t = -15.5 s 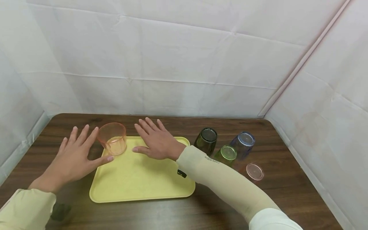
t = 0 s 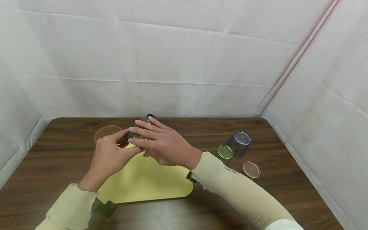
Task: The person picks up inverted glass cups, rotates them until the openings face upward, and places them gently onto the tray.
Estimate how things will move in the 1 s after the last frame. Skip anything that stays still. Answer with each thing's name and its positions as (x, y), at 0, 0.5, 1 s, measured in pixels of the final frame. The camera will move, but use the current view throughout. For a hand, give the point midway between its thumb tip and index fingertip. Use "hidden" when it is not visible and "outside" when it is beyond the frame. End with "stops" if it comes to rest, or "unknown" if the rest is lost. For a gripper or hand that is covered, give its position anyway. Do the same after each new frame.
right hand: (137, 146) (137, 139) (143, 126)

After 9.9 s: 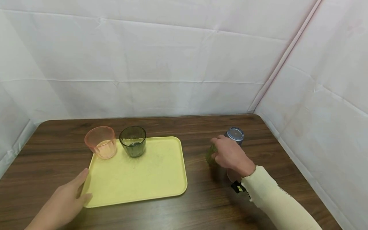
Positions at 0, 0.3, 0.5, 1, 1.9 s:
light green glass cup: (216, 156) (215, 155) (215, 154) (212, 151) (203, 146)
right hand: (208, 146) (208, 145) (208, 144) (205, 142) (198, 137)

